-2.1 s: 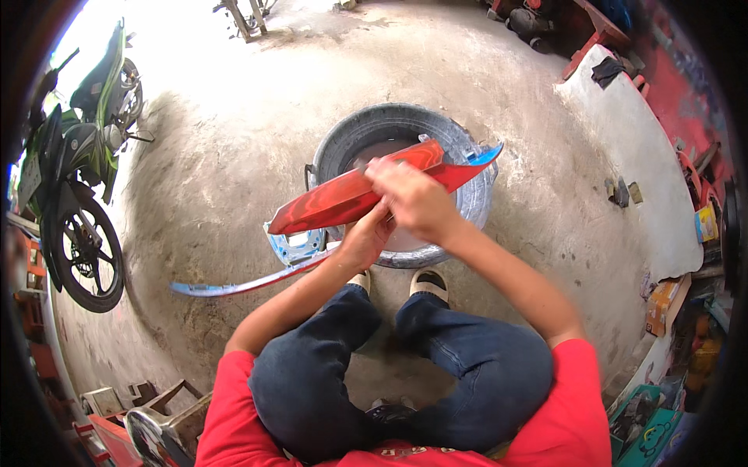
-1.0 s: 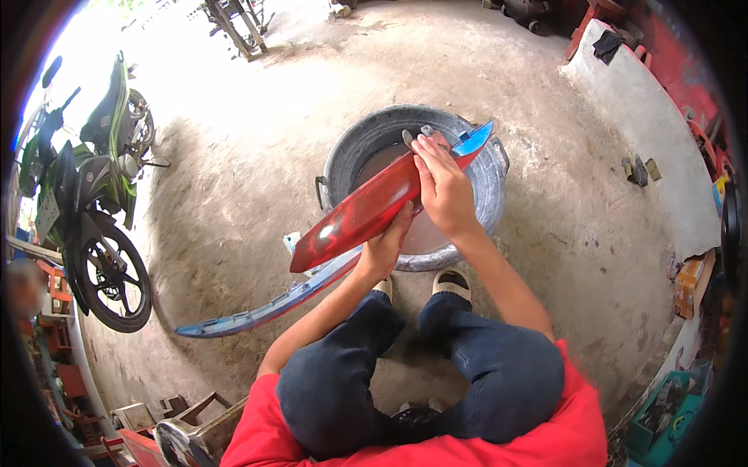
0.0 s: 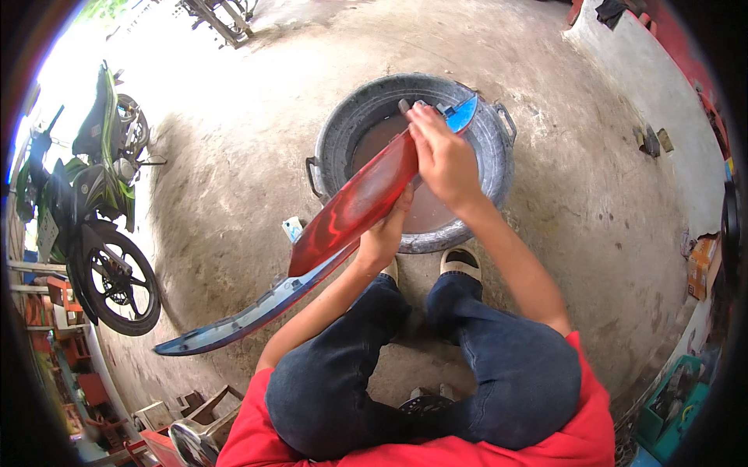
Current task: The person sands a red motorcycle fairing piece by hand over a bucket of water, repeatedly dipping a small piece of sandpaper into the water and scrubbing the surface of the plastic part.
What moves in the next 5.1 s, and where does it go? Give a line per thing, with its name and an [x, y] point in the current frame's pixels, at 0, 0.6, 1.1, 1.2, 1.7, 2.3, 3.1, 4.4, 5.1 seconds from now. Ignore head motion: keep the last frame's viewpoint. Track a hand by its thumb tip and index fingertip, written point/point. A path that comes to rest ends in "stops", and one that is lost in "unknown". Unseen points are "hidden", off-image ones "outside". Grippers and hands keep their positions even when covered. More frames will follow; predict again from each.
red motorcycle fairing: [365, 201] [346, 191] [344, 187] [344, 202] [359, 186] [359, 179] [355, 168] [376, 164] [375, 165]
small gray sandpaper piece: [407, 110] [285, 244] [288, 236] [308, 211] [407, 103] [316, 226] [389, 172] hidden hidden
left hand: [400, 198]/[400, 181] [374, 215]/[347, 185] [383, 212]/[371, 190] [388, 200]/[385, 181] [390, 190]/[389, 179] [388, 207]/[365, 179] [362, 176]/[379, 162] [348, 174]/[374, 164] [349, 179]/[370, 166]
right hand: [404, 148]/[394, 123] [341, 240]/[307, 212] [345, 233]/[310, 211] [383, 172]/[363, 145] [408, 145]/[400, 119] [349, 225]/[320, 199] [407, 190]/[395, 163] [440, 177]/[427, 150] [442, 160]/[432, 135]

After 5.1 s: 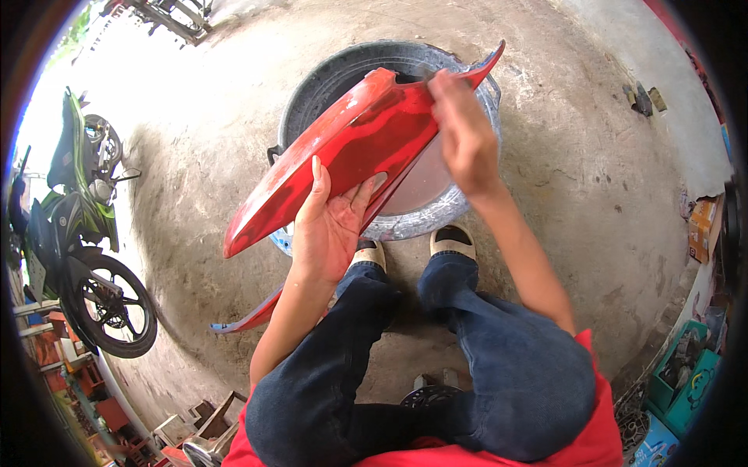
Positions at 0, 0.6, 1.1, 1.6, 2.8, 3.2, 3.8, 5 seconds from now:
red motorcycle fairing: [345, 146] [333, 157] stops
small gray sandpaper piece: hidden [357, 171] [427, 73] [363, 181] [398, 98] [401, 83] [354, 178] [422, 74]
right hand: [424, 132]/[408, 103] [395, 173]/[376, 150] [423, 120]/[414, 90] [400, 185]/[380, 163] [423, 131]/[409, 106] [419, 137]/[398, 112] [395, 186]/[366, 171] [421, 133]/[406, 105]

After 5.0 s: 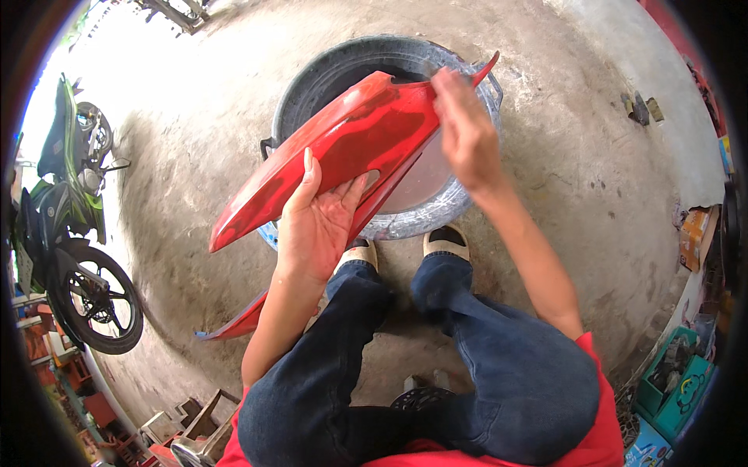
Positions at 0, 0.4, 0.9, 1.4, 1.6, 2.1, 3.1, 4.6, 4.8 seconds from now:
red motorcycle fairing: [335, 146] [331, 150] [331, 155] [345, 145] [356, 135] [382, 127] [379, 148] [366, 185] [362, 175]
small gray sandpaper piece: [430, 70] [393, 98] [372, 133] hidden hidden hidden [415, 95] [360, 144] [357, 130]
left hand: [304, 156]/[336, 142] [301, 158]/[327, 145] [306, 158]/[330, 145] [313, 152]/[339, 142] [323, 166]/[347, 153] [326, 215]/[307, 211] [353, 131]/[352, 148] [329, 214]/[318, 233] [324, 199]/[310, 225]
right hand: [426, 130]/[412, 101] [414, 140]/[404, 114] [405, 145]/[391, 120] [436, 100]/[432, 96] [447, 83]/[444, 79] [469, 63]/[468, 61] [406, 128]/[395, 105] [381, 170]/[362, 148] [380, 158]/[359, 135]

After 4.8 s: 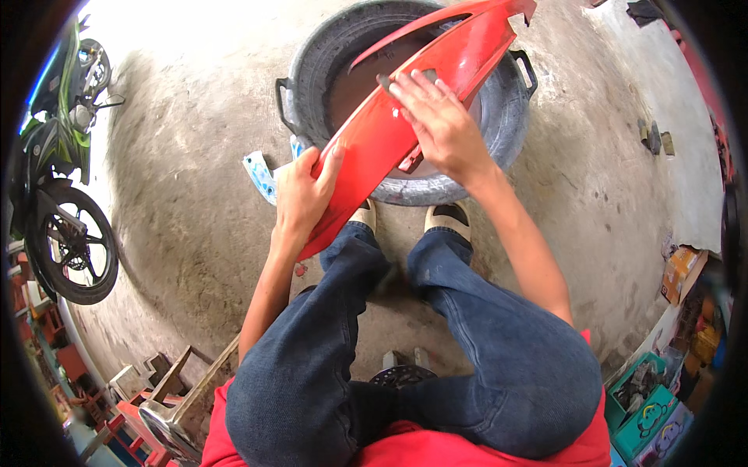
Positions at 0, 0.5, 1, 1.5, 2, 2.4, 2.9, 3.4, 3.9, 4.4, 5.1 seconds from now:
red motorcycle fairing: [386, 131] [395, 120] [417, 119] [396, 123] [405, 119] [409, 117] [405, 119] [403, 121] [399, 121] [415, 114] [401, 119]
small gray sandpaper piece: [393, 82] [391, 80] [445, 60] [392, 92] [411, 63] [433, 60] [424, 58] [428, 73] [377, 97] [459, 36] [447, 45]
left hand: [340, 149]/[317, 175] [370, 103]/[360, 126] [381, 127]/[373, 145] [367, 130]/[362, 142] [363, 128]/[364, 139] [360, 126]/[363, 144] stops
right hand: [411, 116]/[394, 87] [411, 106]/[400, 80] [437, 96]/[436, 69] [412, 112]/[405, 90] [421, 95]/[407, 72] [431, 104]/[417, 80] [422, 98]/[411, 72] [429, 108]/[419, 82] [411, 112]/[391, 87] [452, 66]/[446, 44] [418, 123]/[404, 101]

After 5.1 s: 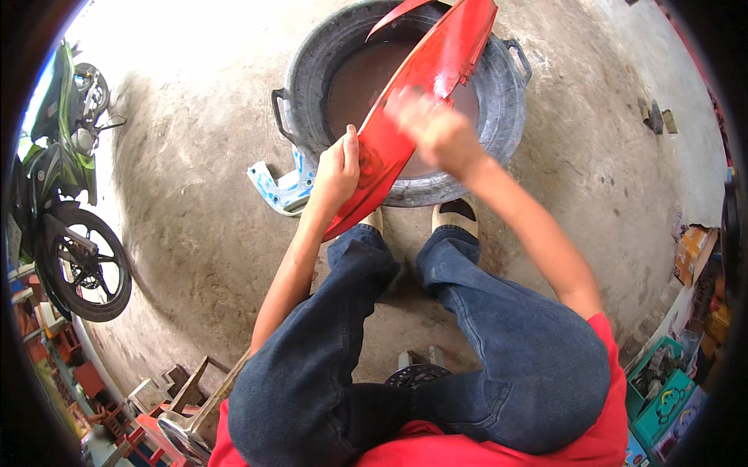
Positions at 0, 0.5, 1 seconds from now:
small gray sandpaper piece: [434, 41] [425, 48] [405, 115]
right hand: [413, 122]/[396, 102] [428, 86]/[416, 63] [400, 154]/[383, 131]

